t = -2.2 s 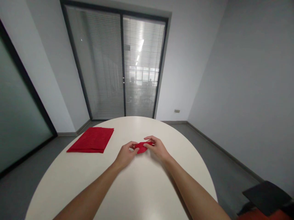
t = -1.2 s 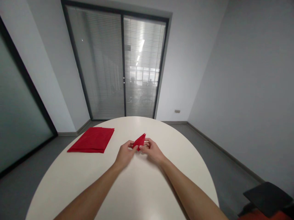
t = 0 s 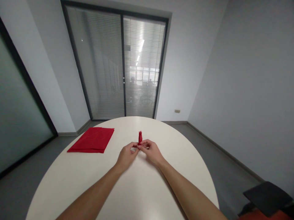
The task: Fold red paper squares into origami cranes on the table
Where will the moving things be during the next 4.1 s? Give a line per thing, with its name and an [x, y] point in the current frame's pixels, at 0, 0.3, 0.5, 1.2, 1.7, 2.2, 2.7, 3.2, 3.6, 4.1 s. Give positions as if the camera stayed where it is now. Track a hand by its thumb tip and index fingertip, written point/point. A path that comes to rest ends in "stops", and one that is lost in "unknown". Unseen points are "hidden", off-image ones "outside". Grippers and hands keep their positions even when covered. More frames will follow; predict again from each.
red origami crane: [140, 139] [139, 140] [140, 141] [140, 142] [139, 142] [141, 145] [142, 149] [142, 151] [140, 146] [140, 146]
left hand: [139, 148]/[140, 146] [139, 147]/[140, 146] [139, 146]/[140, 145] [139, 147]/[139, 146] [138, 147]/[135, 141] [139, 148]/[140, 147] [140, 150]/[142, 150] [140, 152]/[142, 151] [139, 149]/[140, 148] [138, 147]/[139, 147]
right hand: [138, 146]/[139, 145] [140, 144]/[139, 145] [141, 143]/[139, 145] [142, 144]/[142, 143] [141, 146]/[140, 143] [141, 145]/[140, 144] [142, 144]/[142, 145] [143, 142]/[142, 144] [141, 148]/[140, 142] [141, 148]/[141, 145]

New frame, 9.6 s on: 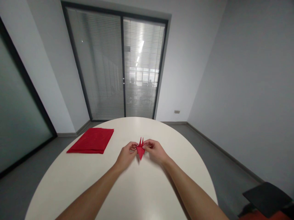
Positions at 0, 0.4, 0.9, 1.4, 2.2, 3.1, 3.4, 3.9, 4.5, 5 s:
right hand: [143, 147]/[142, 145] [146, 142]/[144, 141] [146, 142]/[146, 143] [145, 143]/[145, 144] [144, 145]/[143, 146] [144, 143]/[143, 143] [143, 145]/[141, 144] [144, 145]/[145, 144] [145, 148]/[142, 140] [143, 148]/[142, 144]

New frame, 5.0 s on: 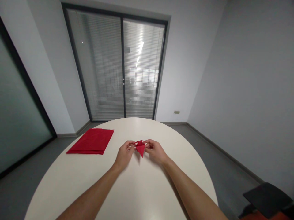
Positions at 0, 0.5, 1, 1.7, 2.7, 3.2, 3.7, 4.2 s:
red origami crane: [141, 148] [140, 148] [143, 142] [157, 126] [157, 125] [159, 128] stops
left hand: [135, 146]/[136, 144] [137, 146]/[138, 147] [133, 146]/[133, 145] [133, 147]/[135, 144] [135, 145]/[137, 142] [130, 146]/[132, 141] [106, 142]/[102, 138] [104, 138]/[104, 139]
right hand: [142, 149]/[142, 144] [142, 151]/[143, 147] [145, 143]/[148, 141] [159, 128]/[161, 129] [158, 129]/[160, 129] [154, 140]/[159, 139] [153, 146]/[158, 140] [154, 146]/[159, 140]

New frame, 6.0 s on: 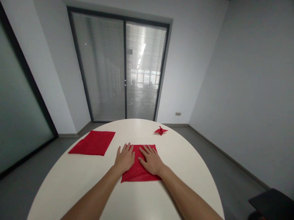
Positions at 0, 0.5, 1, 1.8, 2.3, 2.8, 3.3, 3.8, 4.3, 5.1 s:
red paper square: [140, 163] [141, 161] [140, 160] [140, 159] [139, 158] [139, 156] [140, 154] [138, 153] [138, 152] [139, 150]
left hand: [133, 152]/[133, 146] [139, 156]/[139, 149] [136, 155]/[136, 147] [137, 156]/[134, 147] [131, 154]/[130, 146] [138, 159]/[138, 150] [139, 169]/[139, 153] [137, 168]/[137, 153] [135, 165]/[136, 162] [133, 165]/[134, 154]
right hand: [139, 158]/[140, 148] [140, 158]/[140, 147] [140, 156]/[141, 148] [145, 155]/[149, 145] [140, 162]/[141, 149] [140, 165]/[140, 150] [142, 166]/[141, 151] [142, 174]/[140, 152] [143, 173]/[141, 153] [151, 151]/[151, 157]

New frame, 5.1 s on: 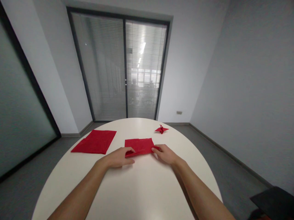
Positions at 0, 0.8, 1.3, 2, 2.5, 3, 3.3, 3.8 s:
left hand: [134, 162]/[135, 151] [128, 146]/[126, 144] [133, 150]/[135, 144] [137, 155]/[138, 147] [132, 152]/[131, 141] [139, 155]/[138, 147] [140, 156]/[138, 147] [140, 156]/[140, 150]
right hand: [152, 148]/[152, 154] [151, 147]/[151, 141] [151, 149]/[150, 140] [139, 158]/[139, 147] [138, 158]/[143, 146] [142, 155]/[146, 145] [146, 153]/[148, 144] [145, 153]/[147, 144]

